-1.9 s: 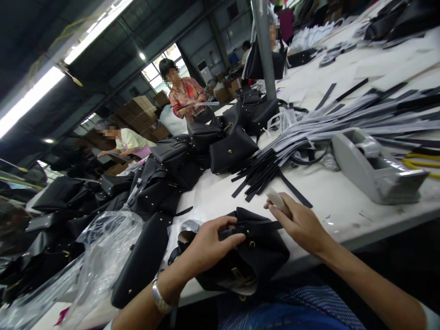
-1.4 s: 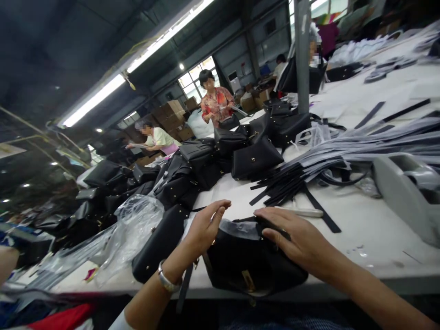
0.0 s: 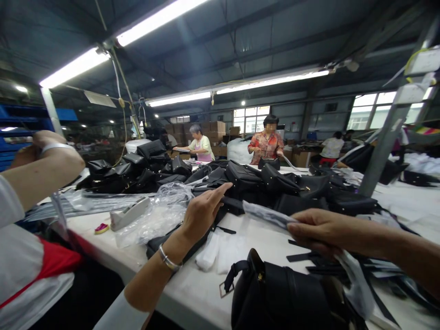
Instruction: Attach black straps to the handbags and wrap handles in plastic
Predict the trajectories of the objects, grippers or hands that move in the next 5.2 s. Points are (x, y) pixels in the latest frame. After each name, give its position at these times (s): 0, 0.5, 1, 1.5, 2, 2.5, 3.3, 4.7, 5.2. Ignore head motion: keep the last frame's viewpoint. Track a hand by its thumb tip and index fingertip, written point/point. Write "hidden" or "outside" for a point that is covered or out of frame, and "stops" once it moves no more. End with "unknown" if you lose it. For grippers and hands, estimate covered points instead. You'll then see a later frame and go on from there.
black handbag with gold clasp: (292, 296) (292, 296) (292, 296) (280, 316) (272, 312) (274, 311) (304, 328) (313, 320) (308, 326)
black strap in clear plastic sleeve: (313, 234) (333, 219) (317, 244) (286, 257) (280, 267) (280, 260) (356, 230) (358, 251) (335, 255)
left hand: (222, 199)/(232, 187) (253, 200)/(253, 202) (251, 229)/(247, 223) (233, 304)/(228, 277) (221, 275)/(216, 260) (252, 259)/(252, 241) (313, 272)/(318, 269) (314, 259)/(315, 248) (311, 259)/(304, 236)
right hand: (285, 231)/(304, 245) (271, 197)/(261, 202) (272, 239)/(281, 249) (272, 261)/(282, 272) (263, 269)/(262, 277) (263, 250)/(264, 262) (396, 187)/(387, 189) (333, 253)/(314, 243) (339, 250)/(327, 244)

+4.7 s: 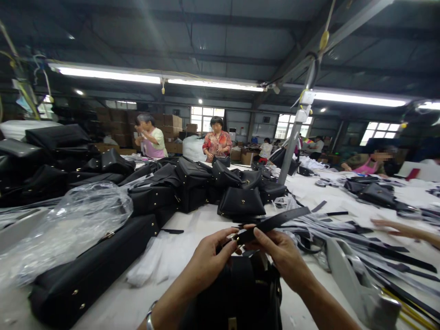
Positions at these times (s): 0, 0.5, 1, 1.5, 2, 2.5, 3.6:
black handbag with gold clasp: (237, 295) (232, 302) (237, 294) (241, 294) (230, 324) (232, 329) (223, 317)
black strap in clear plastic sleeve: (268, 225) (255, 232) (258, 232) (278, 227) (277, 239) (252, 261) (220, 242)
left hand: (240, 240)/(243, 230) (238, 241)/(236, 222) (238, 245)/(234, 222) (240, 252)/(236, 243) (222, 260)/(219, 242) (233, 274)/(231, 253) (149, 289)/(150, 276)
right hand: (253, 231)/(242, 226) (257, 227)/(251, 224) (255, 231)/(247, 230) (282, 227)/(276, 217) (324, 201)/(302, 205) (231, 255)/(255, 271) (222, 249)/(216, 240)

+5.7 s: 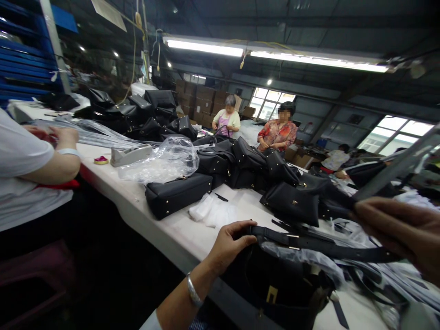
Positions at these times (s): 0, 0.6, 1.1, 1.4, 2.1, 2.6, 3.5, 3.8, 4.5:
black handbag with gold clasp: (278, 286) (270, 284) (269, 284) (266, 285) (267, 285) (268, 285) (273, 289) (275, 288) (301, 292)
black strap in clear plastic sleeve: (309, 246) (288, 247) (285, 248) (281, 250) (281, 257) (281, 255) (269, 246) (252, 237) (343, 260)
left hand: (257, 238)/(257, 225) (268, 247)/(263, 230) (270, 249)/(266, 234) (267, 250)/(264, 235) (272, 257)/(266, 243) (270, 253)/(265, 238) (210, 236)/(207, 227) (198, 241)/(197, 233) (300, 235)/(293, 241)

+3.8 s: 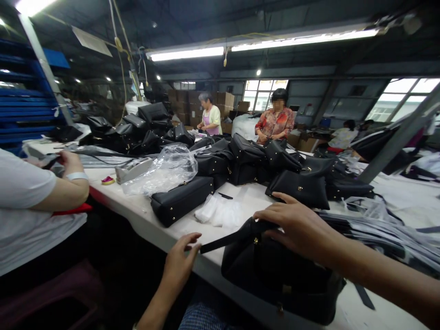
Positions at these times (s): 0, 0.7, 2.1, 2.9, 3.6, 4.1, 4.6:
black handbag with gold clasp: (282, 275) (301, 275) (313, 305) (312, 304) (315, 298) (307, 300) (311, 302)
black strap in clear plastic sleeve: (254, 229) (341, 237) (347, 211) (354, 216) (350, 220) (352, 218) (353, 221)
left hand: (203, 240)/(202, 233) (292, 219)/(289, 226) (297, 236)/(290, 232) (301, 230)/(290, 233) (299, 228)/(288, 228) (293, 223)/(290, 216) (288, 220)/(290, 209)
right hand: (266, 230)/(254, 222) (294, 210)/(268, 213) (309, 229)/(301, 226) (303, 228)/(301, 234) (298, 222)/(294, 223) (298, 236)/(290, 232) (271, 237)/(262, 233)

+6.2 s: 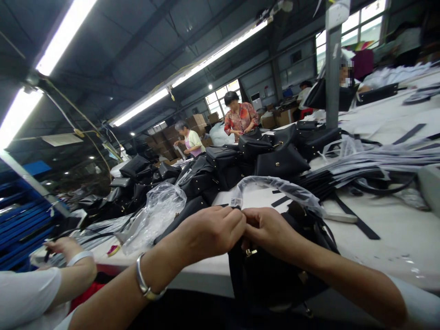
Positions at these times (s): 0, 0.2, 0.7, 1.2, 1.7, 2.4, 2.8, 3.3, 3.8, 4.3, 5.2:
black handbag with gold clasp: (283, 264) (284, 263) (283, 264) (281, 272) (281, 270) (273, 261) (265, 268) (254, 277) (253, 279) (259, 277) (258, 276)
black strap in clear plastic sleeve: (278, 184) (279, 180) (277, 183) (275, 193) (278, 175) (263, 185) (266, 183) (263, 192) (263, 190) (264, 203) (256, 203)
left hand: (240, 223)/(236, 229) (233, 216)/(236, 212) (235, 223)/(238, 216) (224, 233)/(230, 226) (235, 224)/(245, 234) (213, 216)/(222, 227) (230, 215)/(238, 233) (226, 221)/(229, 207) (228, 234)/(239, 227) (232, 226)/(236, 225) (224, 229)/(228, 221)
right hand: (235, 226)/(240, 239) (235, 223)/(238, 232) (230, 232)/(235, 243) (230, 229)/(228, 236) (235, 190)/(234, 189) (276, 179)/(268, 173) (247, 185)/(268, 194) (231, 207)/(261, 203) (228, 205)/(257, 201) (242, 227)/(237, 221) (239, 210)/(237, 213)

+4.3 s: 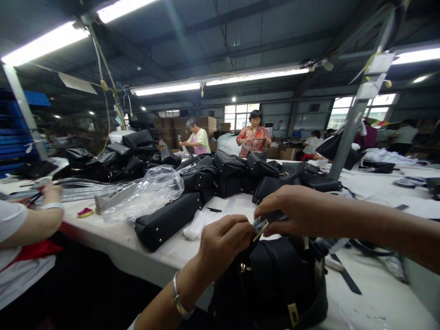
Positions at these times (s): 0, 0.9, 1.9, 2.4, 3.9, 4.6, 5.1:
black handbag with gold clasp: (272, 286) (271, 285) (275, 288) (273, 286) (271, 288) (259, 276) (255, 254)
black strap in clear plastic sleeve: (292, 218) (284, 216) (296, 203) (296, 201) (297, 202) (288, 207) (286, 184)
left hand: (250, 229)/(255, 229) (241, 229)/(251, 222) (235, 226)/(237, 227) (237, 228)/(238, 228) (266, 237)/(262, 219) (260, 216)/(263, 214) (255, 204)/(260, 201)
right hand: (264, 233)/(256, 226) (261, 216)/(255, 219) (252, 228)/(243, 221) (256, 228)/(247, 219) (261, 207)/(254, 203) (257, 206)/(257, 194) (258, 208)/(253, 196)

